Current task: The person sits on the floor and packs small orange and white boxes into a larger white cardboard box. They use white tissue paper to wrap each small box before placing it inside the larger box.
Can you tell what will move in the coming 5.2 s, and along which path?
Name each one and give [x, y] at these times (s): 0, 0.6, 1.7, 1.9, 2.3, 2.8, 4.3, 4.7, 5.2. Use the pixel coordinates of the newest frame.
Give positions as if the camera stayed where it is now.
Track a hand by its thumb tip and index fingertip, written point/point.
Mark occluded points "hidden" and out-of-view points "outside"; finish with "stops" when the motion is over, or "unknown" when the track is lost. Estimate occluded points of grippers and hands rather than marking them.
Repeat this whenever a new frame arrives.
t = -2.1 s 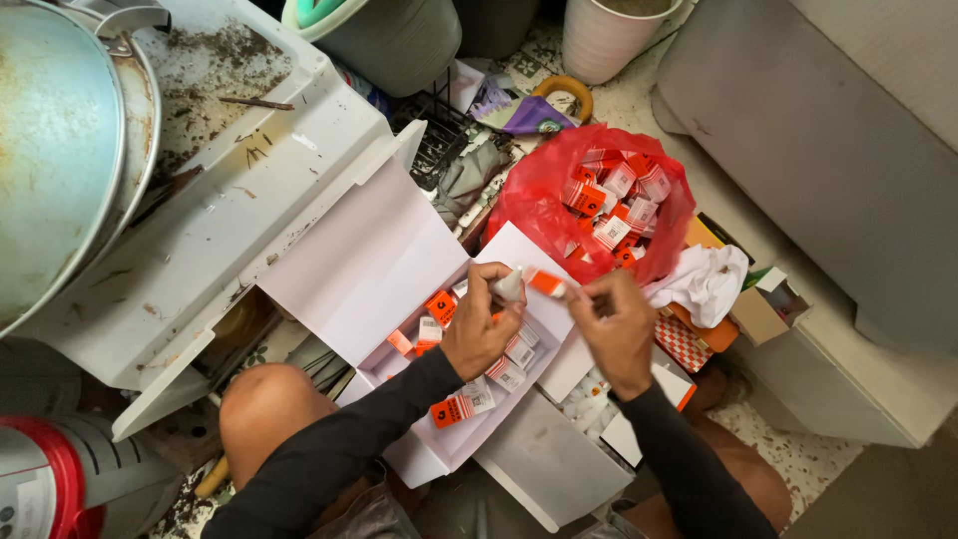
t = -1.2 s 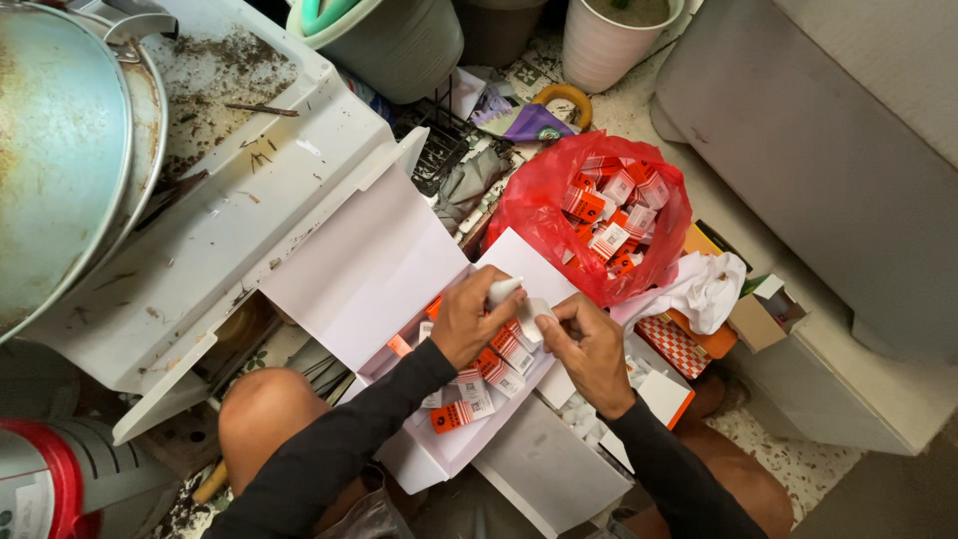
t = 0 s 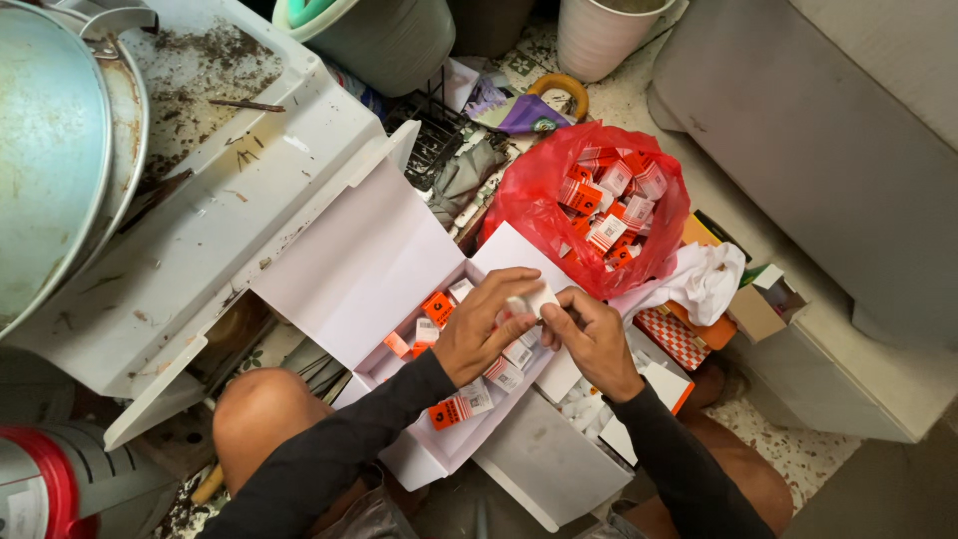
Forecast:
small orange and white box: hidden hidden hidden hidden hidden hidden [575, 253] [529, 287] [540, 317]
left hand: [537, 321]/[543, 281] [534, 323]/[517, 283] [532, 321]/[532, 293] [529, 314]/[528, 286] [525, 308]/[527, 286] [522, 302]/[514, 297] [517, 291]/[520, 263] [528, 301]/[530, 264] [516, 322]/[529, 297]
right hand: [545, 306]/[543, 319] [542, 311]/[548, 293] [545, 305]/[544, 295] [543, 310]/[540, 291] [540, 312]/[541, 285] [583, 287]/[586, 258] [577, 284]/[597, 269] [542, 315]/[555, 294] [544, 334]/[538, 299]

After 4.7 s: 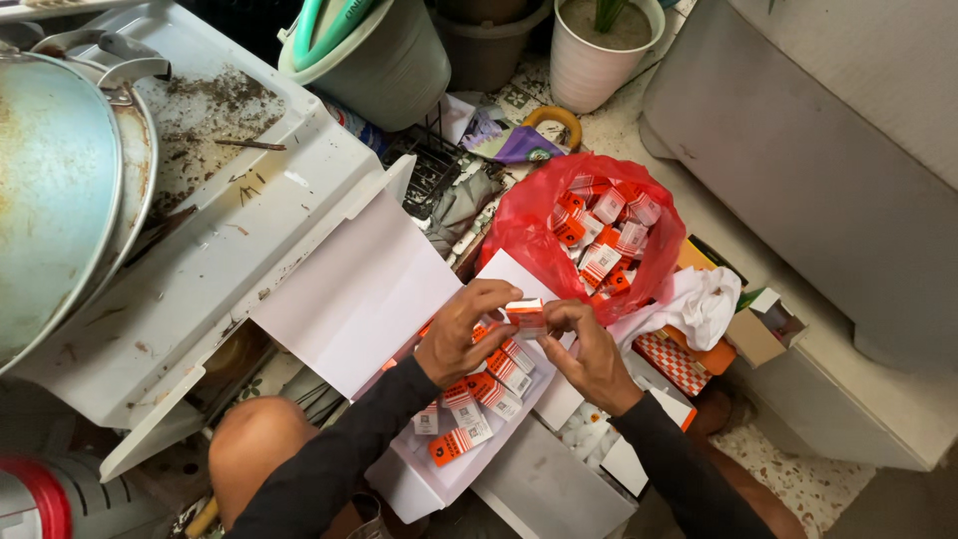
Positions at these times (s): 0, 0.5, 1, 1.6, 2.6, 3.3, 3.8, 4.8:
small orange and white box: [524, 313] [535, 343] [597, 302] [594, 254] [593, 221] [612, 221] stops
left hand: [523, 328]/[523, 291] [513, 348]/[525, 323] [520, 338]/[524, 290] [460, 336]/[460, 322] [481, 366]/[485, 341] [477, 358]/[481, 335] [489, 342]/[487, 327] [553, 382]/[555, 359]
right hand: [538, 341]/[550, 319] [540, 360]/[533, 326] [590, 308]/[613, 277] [637, 273]/[673, 230] [605, 291]/[609, 249] [609, 399]/[615, 372] [615, 393]/[610, 380] [580, 382]/[582, 374]

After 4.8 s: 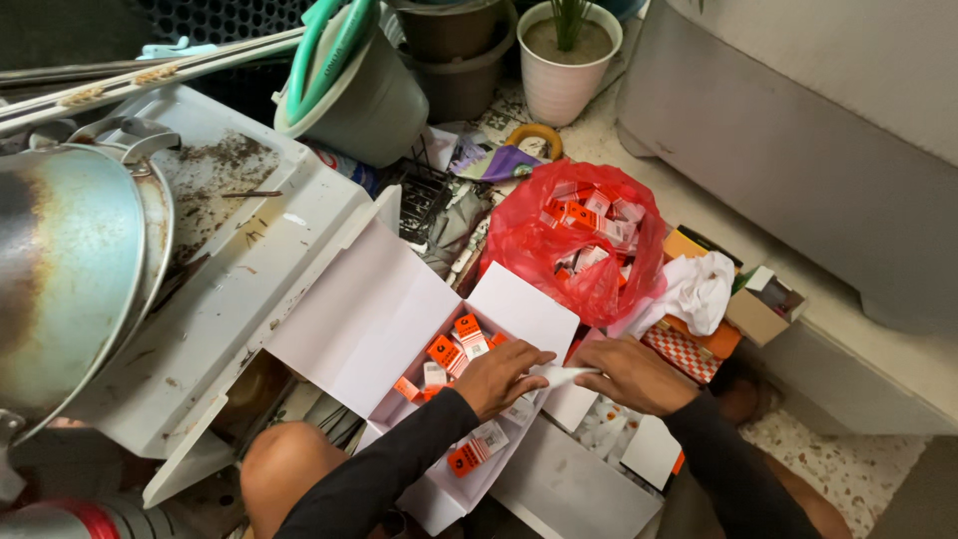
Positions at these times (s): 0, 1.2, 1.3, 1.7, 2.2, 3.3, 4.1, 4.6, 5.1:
small white glue bottle: [557, 376] [501, 311] [504, 313] [523, 333] hidden hidden hidden hidden [495, 317]
white cloth: [692, 290] [657, 271] [626, 280] [541, 325] [531, 329] [513, 350] [551, 330] [545, 325] [526, 350]
left hand: [549, 382]/[549, 360] [492, 318]/[492, 295] [494, 321]/[495, 298] [538, 353]/[531, 315] [522, 352]/[524, 325] [514, 332]/[504, 325] [517, 342]/[523, 320] [516, 339]/[516, 325] [487, 323]/[512, 306]
right hand: [575, 379]/[578, 372] [665, 261]/[671, 248] [645, 267]/[649, 255] [541, 327]/[555, 304] [527, 338]/[530, 328] [516, 352]/[520, 325] [568, 310]/[571, 315] [573, 311]/[580, 291] [524, 347]/[523, 331]

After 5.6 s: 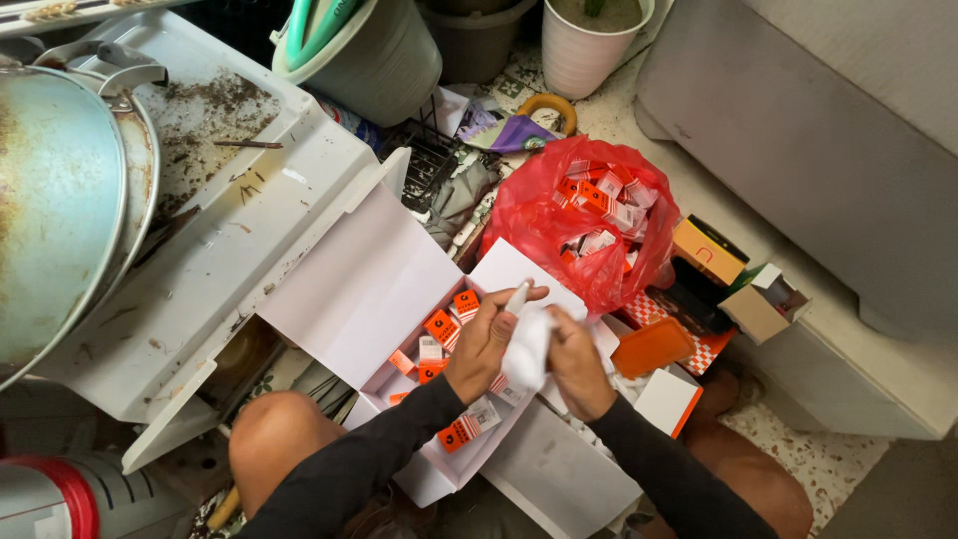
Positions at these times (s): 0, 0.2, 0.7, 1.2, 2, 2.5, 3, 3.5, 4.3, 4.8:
small white glue bottle: [516, 301] [524, 311] [539, 334] [511, 307] stops
white cloth: [530, 347] [556, 327] [611, 290] [706, 273] [725, 259] [725, 259] [725, 259] [725, 259] [723, 243] [752, 217]
flat orange lid: [651, 346] [651, 346] [651, 346] [651, 346] [646, 336] [786, 251] [691, 257] [685, 281] [678, 297] [678, 297]
left hand: [509, 312]/[531, 293] [513, 318]/[531, 317] [543, 347]/[544, 341] [508, 307]/[514, 310] [509, 308]/[510, 306] [504, 307]/[508, 310] [504, 310]/[505, 307] [512, 315]/[512, 312] [509, 316]/[510, 313] [505, 309]/[510, 311]
right hand: [529, 323]/[524, 320] [545, 307]/[560, 274] [618, 274]/[623, 280] [721, 273]/[744, 243] [665, 327]/[667, 318] [811, 270]/[814, 264] [706, 270]/[710, 267] [701, 301]/[707, 292] [709, 278]/[704, 231] [808, 225]/[812, 218]

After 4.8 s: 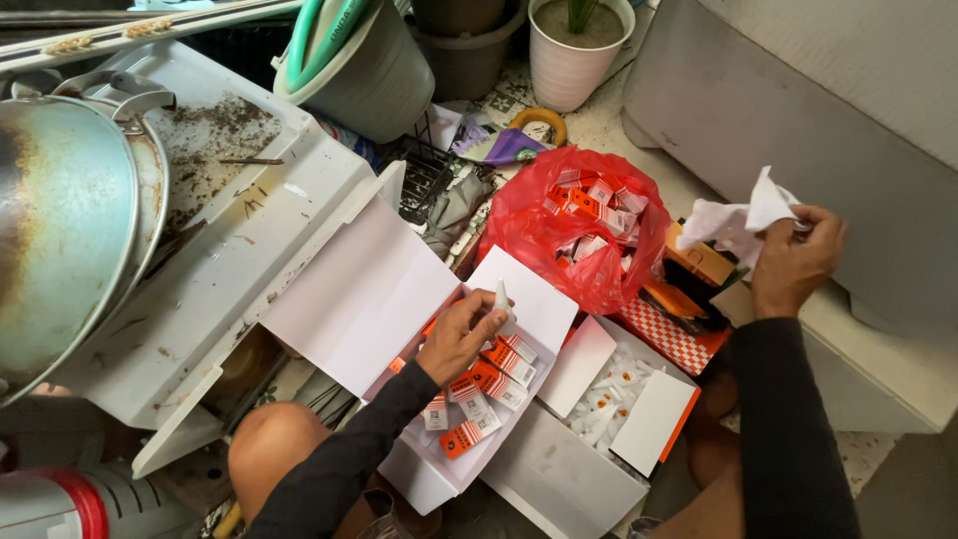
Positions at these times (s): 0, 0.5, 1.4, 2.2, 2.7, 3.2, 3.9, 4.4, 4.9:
small white glue bottle: [503, 311] [499, 302] [503, 302] [510, 297] [521, 327] [527, 341] hidden hidden hidden
white cloth: [737, 219] [672, 269] stops
small orange and white box: hidden hidden [603, 250] [551, 322] [560, 323] [560, 332] [557, 334] [545, 328] [545, 332]
left hand: [503, 313]/[508, 315] [500, 307]/[503, 297] [505, 307]/[496, 299] [507, 306]/[498, 289] [526, 335]/[526, 316] [529, 348]/[529, 334] [540, 359]/[537, 316] [529, 338]/[531, 311] [534, 344]/[536, 319]
right hand: [793, 226]/[796, 219] [634, 254]/[627, 225] [603, 275]/[617, 247] [554, 340]/[564, 310] [554, 331]/[573, 305] [564, 328]/[573, 307] [535, 340]/[546, 323] [540, 347]/[567, 304] [553, 337]/[554, 331]

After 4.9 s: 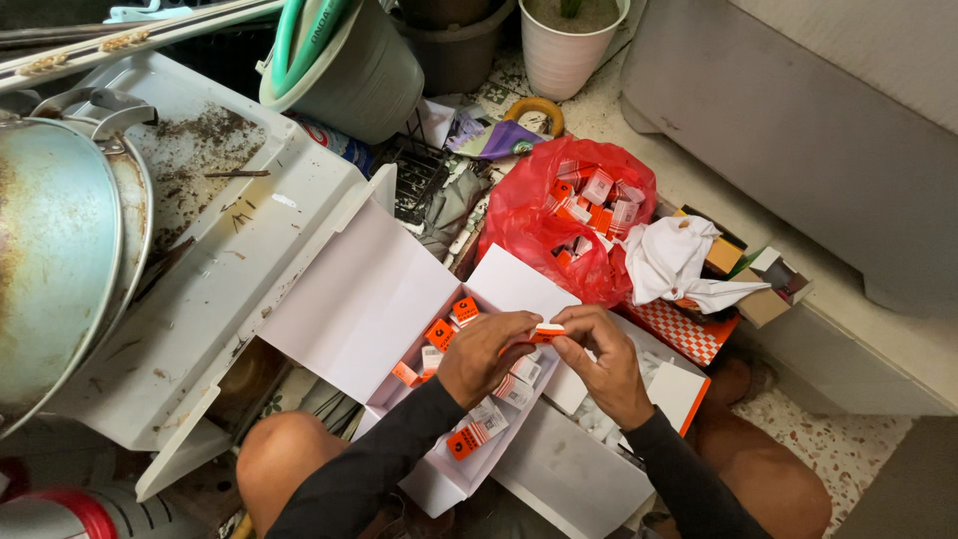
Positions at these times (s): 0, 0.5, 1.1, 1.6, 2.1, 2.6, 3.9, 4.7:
white cloth: [672, 260] [672, 260] [672, 260] [672, 260] [672, 260] [672, 260] [671, 252] [733, 220]
small orange and white box: [546, 332] [546, 342] [511, 331] [471, 325] [473, 327] hidden hidden hidden
left hand: [536, 346]/[536, 320] [535, 349]/[548, 334] [520, 344]/[510, 328] [486, 326]/[466, 326] [471, 333]/[471, 315] [490, 336]/[491, 326] [525, 327]/[535, 324] [522, 330]/[532, 321]
right hand: [555, 337]/[556, 331] [557, 335]/[556, 330] [555, 337]/[557, 322] [605, 374]/[607, 362] [614, 385]/[619, 368] [620, 387]/[615, 367] [637, 288]/[651, 253] [744, 233]/[773, 204]

